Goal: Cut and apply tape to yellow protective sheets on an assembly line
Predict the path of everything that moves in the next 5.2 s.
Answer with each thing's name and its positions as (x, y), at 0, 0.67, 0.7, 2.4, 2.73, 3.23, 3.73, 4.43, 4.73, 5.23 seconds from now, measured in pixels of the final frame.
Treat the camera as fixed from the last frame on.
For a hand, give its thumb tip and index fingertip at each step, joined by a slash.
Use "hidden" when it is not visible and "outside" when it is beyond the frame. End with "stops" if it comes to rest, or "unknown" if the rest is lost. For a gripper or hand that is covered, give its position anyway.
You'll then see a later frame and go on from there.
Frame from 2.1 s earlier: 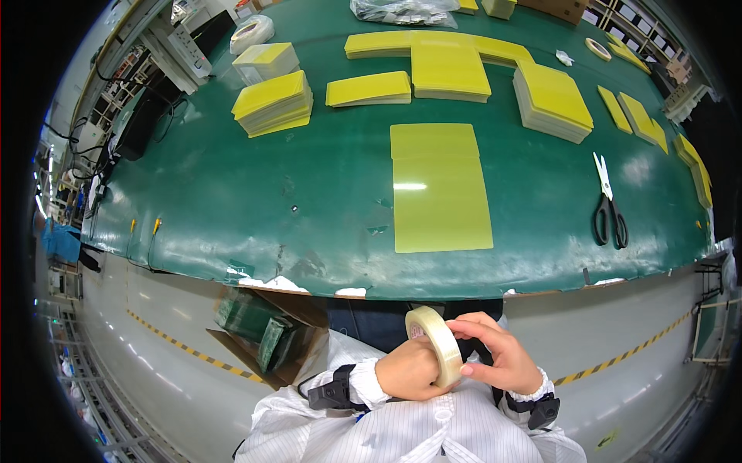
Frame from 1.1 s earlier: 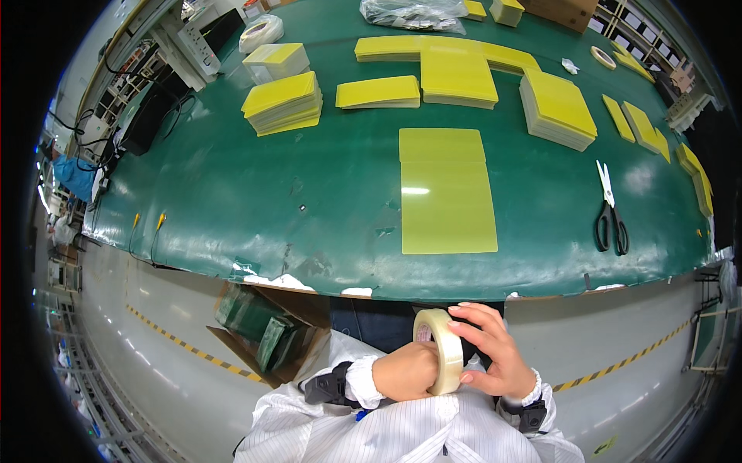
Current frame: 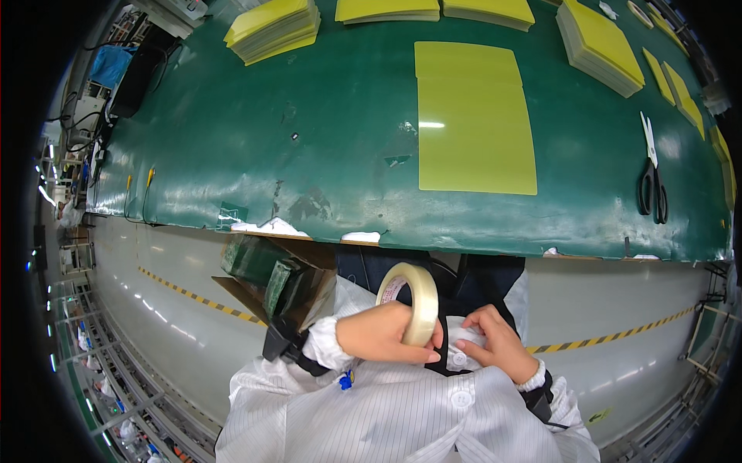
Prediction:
clear tape roll: (408, 304) (425, 321) (426, 323) (476, 315) (460, 317) (467, 296) (478, 329) (499, 306) (485, 320) (518, 331)
left hand: (431, 363)/(437, 346) (436, 364)/(450, 349) (434, 366)/(449, 351) (463, 381)/(492, 359) (457, 386)/(472, 356) (470, 346)/(472, 330) (455, 374)/(464, 369) (454, 301)/(473, 269) (494, 336)/(503, 297) (481, 321)/(504, 287)
right hand: (460, 344)/(467, 330) (458, 303)/(476, 311) (458, 303)/(475, 311) (431, 304)/(436, 293) (484, 313)/(482, 306) (481, 322)/(494, 277) (514, 315)/(505, 291) (535, 309)/(511, 292) (493, 329)/(477, 326) (560, 335)/(531, 340)

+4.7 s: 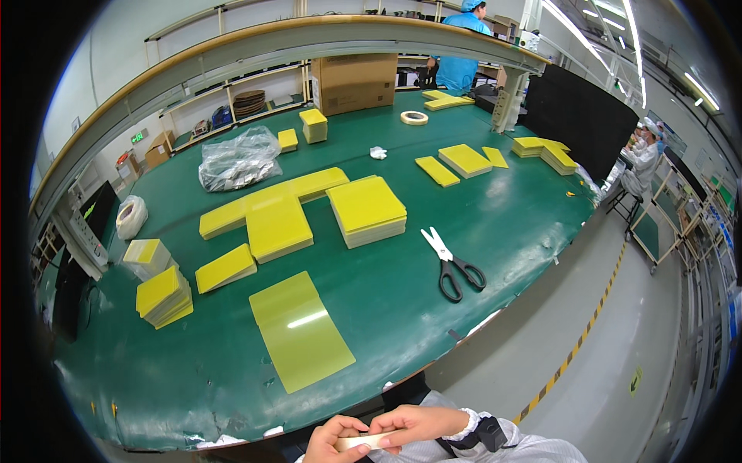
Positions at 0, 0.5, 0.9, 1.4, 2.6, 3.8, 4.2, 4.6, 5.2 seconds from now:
clear tape roll: (366, 442) (385, 437) (389, 433) (388, 436) (378, 432) (384, 438) (382, 438) (382, 437) (380, 426)
left hand: (369, 447)/(365, 425) (345, 443)/(367, 419) (354, 438)/(371, 437) (382, 438)/(382, 439) (345, 422)/(364, 435) (334, 426)/(372, 443) (351, 424)/(368, 440) (356, 430)/(372, 435) (339, 426)/(364, 437)
right hand: (378, 444)/(373, 448) (409, 425)/(404, 437) (413, 429)/(399, 431) (398, 441)/(394, 438) (400, 427)/(383, 430) (410, 432)/(403, 434) (393, 443)/(390, 440) (386, 441)/(389, 439) (418, 410)/(400, 420)

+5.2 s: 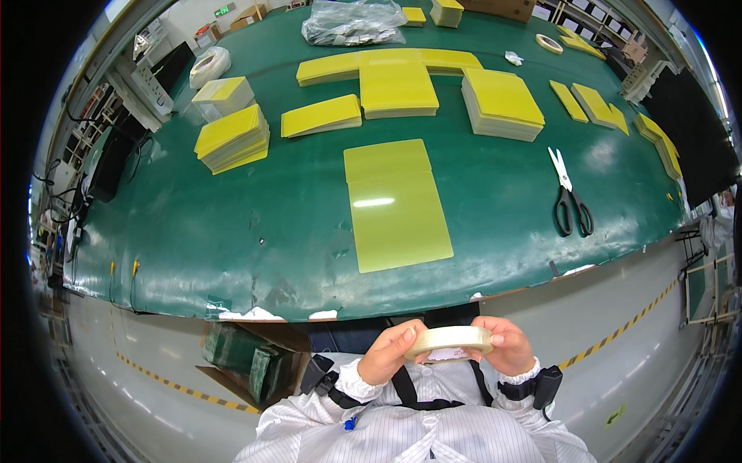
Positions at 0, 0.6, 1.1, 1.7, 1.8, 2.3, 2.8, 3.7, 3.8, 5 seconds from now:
clear tape roll: (450, 343) (437, 351) (439, 358) (453, 349) (451, 353) (477, 301) (417, 294) (415, 284) (412, 284) (420, 289)
left hand: (408, 329)/(425, 349) (396, 332)/(414, 348) (436, 365)/(429, 371) (438, 363)/(435, 363) (437, 366)/(438, 362) (445, 341)/(444, 322) (404, 332)/(401, 304) (426, 333)/(406, 304) (426, 332)/(404, 304) (453, 330)/(436, 311)
right hand: (499, 337)/(469, 342) (472, 350)/(451, 354) (442, 365)/(440, 364) (457, 358)/(453, 339) (461, 361)/(459, 342) (503, 338)/(511, 320) (571, 407)/(600, 381) (443, 321)/(451, 287) (441, 325)/(449, 291) (449, 317)/(463, 305)

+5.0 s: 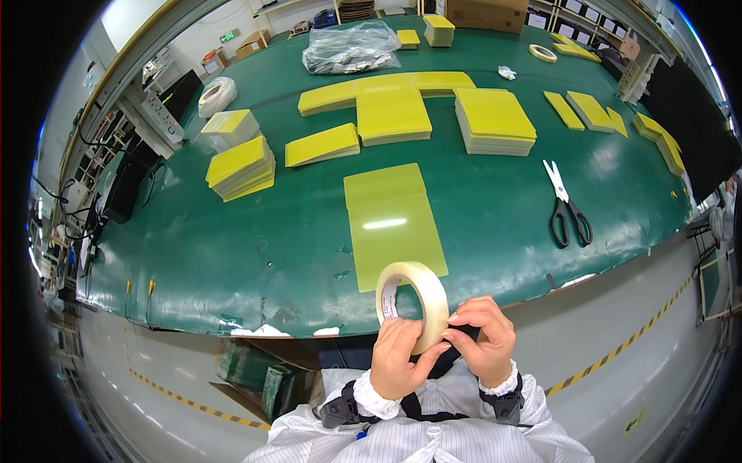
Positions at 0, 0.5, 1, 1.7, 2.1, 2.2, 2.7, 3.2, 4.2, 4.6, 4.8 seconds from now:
clear tape roll: (412, 307) (410, 306) (408, 307) (398, 307) (401, 303) (412, 300) (417, 293) (426, 303) (413, 299) stops
left hand: (445, 345)/(427, 327) (444, 345)/(428, 328) (445, 344)/(428, 327) (435, 347)/(413, 336) (436, 339)/(421, 323) (441, 338)/(426, 321) (447, 331)/(430, 318) (456, 341)/(440, 326) (452, 338)/(435, 320) stops
right hand: (440, 333)/(452, 321) (439, 333)/(454, 317) (441, 332)/(453, 321) (439, 330)/(445, 323) (444, 328)/(451, 317) (450, 328)/(456, 321) (454, 326)/(460, 322) (463, 331)/(472, 329) (454, 321)/(462, 316) stops

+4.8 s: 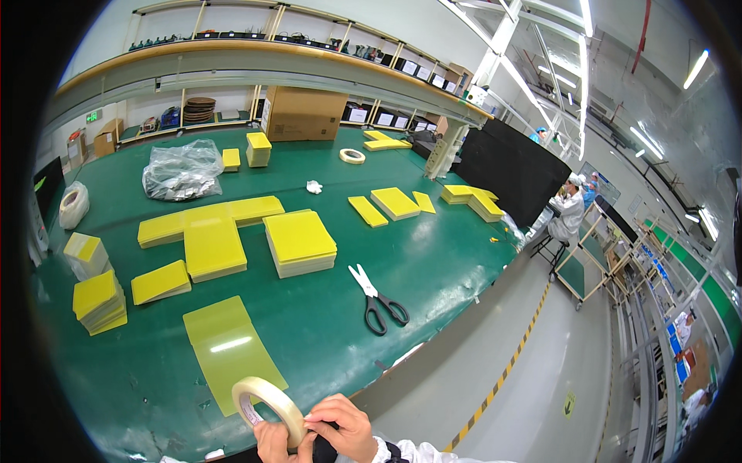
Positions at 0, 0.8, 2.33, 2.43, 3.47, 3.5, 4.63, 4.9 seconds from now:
clear tape roll: (269, 412) (278, 414) (278, 418) (274, 418) (282, 417) stops
left hand: (312, 435)/(289, 424) (319, 435)/(299, 428) (318, 438)/(297, 434) (314, 434)/(296, 434) (330, 437)/(307, 432) (330, 438)/(308, 432) stops
right hand: (309, 423)/(310, 415) (314, 424)/(319, 418) (315, 431)/(322, 427) (312, 432)/(319, 428) (323, 426)/(333, 412) (324, 426)/(334, 412) (322, 437)/(328, 422) (323, 436)/(331, 424)

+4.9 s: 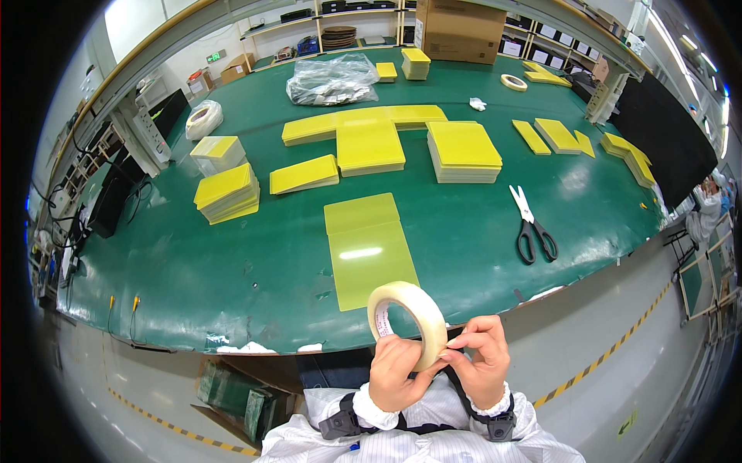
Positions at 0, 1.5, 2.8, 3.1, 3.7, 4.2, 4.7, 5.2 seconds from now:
clear tape roll: (407, 325) (408, 324) (441, 392) (416, 378) (470, 378) (473, 372) (465, 371) (467, 383)
black-handled scissors: (529, 222) (529, 222) (529, 222) (529, 222) (529, 222) (529, 222) (530, 223) (549, 272)
left hand: (441, 361)/(427, 349) (442, 358)/(428, 346) (445, 391)/(457, 391) (432, 378)/(426, 375) (472, 353)/(473, 350) (472, 347)/(471, 346) (470, 352)/(465, 352) (470, 365)/(471, 364)
right hand: (435, 354)/(451, 342) (443, 353)/(451, 338) (460, 362)/(474, 350) (445, 370)/(456, 371) (472, 312)/(480, 300) (463, 305)/(478, 273) (536, 247)/(551, 235) (566, 295)/(573, 284)

